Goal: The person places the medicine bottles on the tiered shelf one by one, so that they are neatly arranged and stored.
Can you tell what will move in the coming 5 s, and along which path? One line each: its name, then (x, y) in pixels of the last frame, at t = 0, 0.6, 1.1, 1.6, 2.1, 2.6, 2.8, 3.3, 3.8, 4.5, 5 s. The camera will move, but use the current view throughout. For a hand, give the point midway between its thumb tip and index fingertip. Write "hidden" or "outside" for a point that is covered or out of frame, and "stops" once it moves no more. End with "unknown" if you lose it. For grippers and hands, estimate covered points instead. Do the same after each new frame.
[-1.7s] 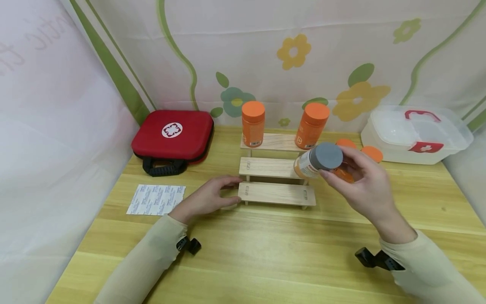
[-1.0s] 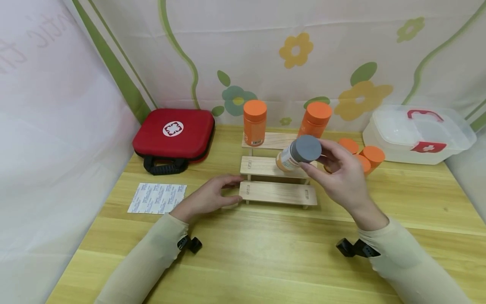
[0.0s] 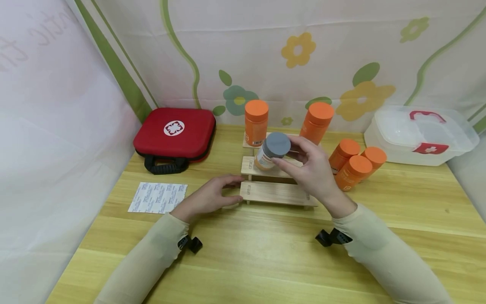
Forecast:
gray-capped medicine bottle: (272, 152) (262, 152) (256, 152) stops
right hand: (278, 150) (265, 149) (259, 147) (259, 152) (260, 154) (270, 157) (279, 158) (306, 160) (335, 166) (371, 174) (376, 175)

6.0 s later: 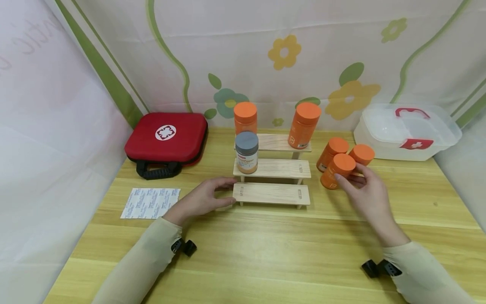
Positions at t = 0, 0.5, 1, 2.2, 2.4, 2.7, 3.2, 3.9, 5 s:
orange medicine bottle: (338, 171) (333, 170) (335, 170) (347, 162) (346, 160) (340, 157) (327, 154) (310, 153) (304, 154)
right hand: (345, 170) (342, 168) (344, 168) (358, 161) (357, 160) (352, 156) (337, 154) (317, 151) (309, 151)

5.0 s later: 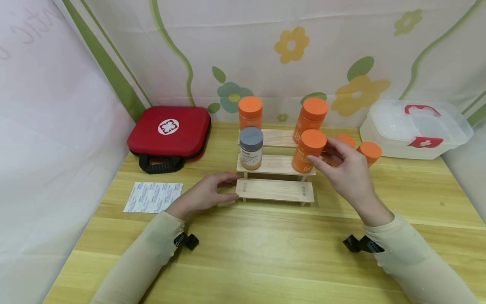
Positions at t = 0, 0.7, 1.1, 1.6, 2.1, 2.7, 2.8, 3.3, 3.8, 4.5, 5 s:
orange medicine bottle: (368, 153) (368, 153) (368, 153) (368, 153) (368, 153) (368, 153) (368, 153) (368, 160) (366, 159) (367, 161) (375, 164)
right hand: (315, 148) (320, 151) (335, 154) (360, 155) (378, 158) (386, 155) (385, 155) (374, 153) (372, 154) (373, 155) (383, 160)

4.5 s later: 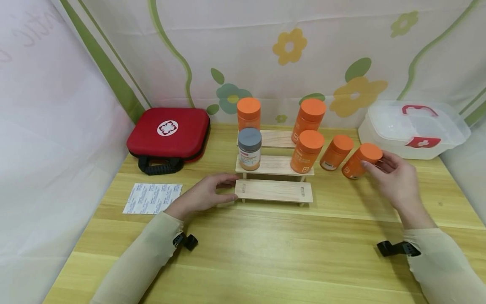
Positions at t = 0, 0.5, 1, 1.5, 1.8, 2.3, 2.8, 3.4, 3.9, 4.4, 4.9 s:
orange medicine bottle: (362, 160) (369, 163) (371, 166) (362, 171) (351, 177) (333, 179) (316, 182) (299, 182) (280, 183) (268, 180) (258, 178)
right hand: (372, 156) (381, 161) (382, 167) (373, 174) (363, 180) (346, 182) (328, 185) (310, 186) (289, 183) (276, 180) (263, 177)

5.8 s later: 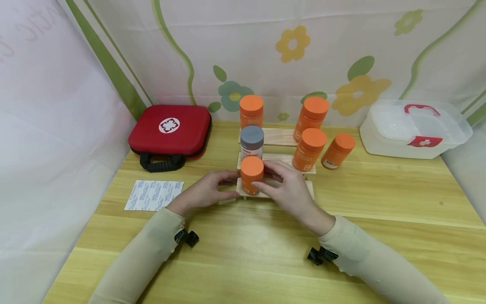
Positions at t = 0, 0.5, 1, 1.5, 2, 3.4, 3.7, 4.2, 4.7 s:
right hand: (255, 174) (254, 176) (258, 177) (278, 179) (302, 181) (354, 161) (357, 156) (351, 148) (347, 145)

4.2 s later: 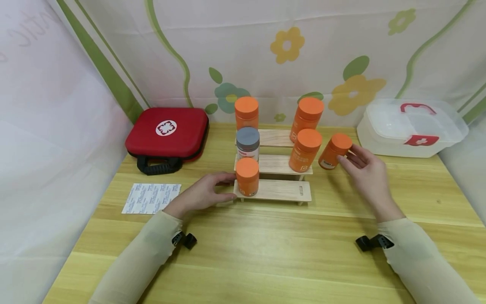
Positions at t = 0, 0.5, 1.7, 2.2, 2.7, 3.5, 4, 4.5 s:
orange medicine bottle: (335, 151) (335, 152) (336, 153) (340, 156) (348, 159) (338, 171) (324, 176) (310, 180)
right hand: (348, 148) (343, 145) (344, 145) (347, 150) (356, 156) (350, 172) (336, 178) (320, 180)

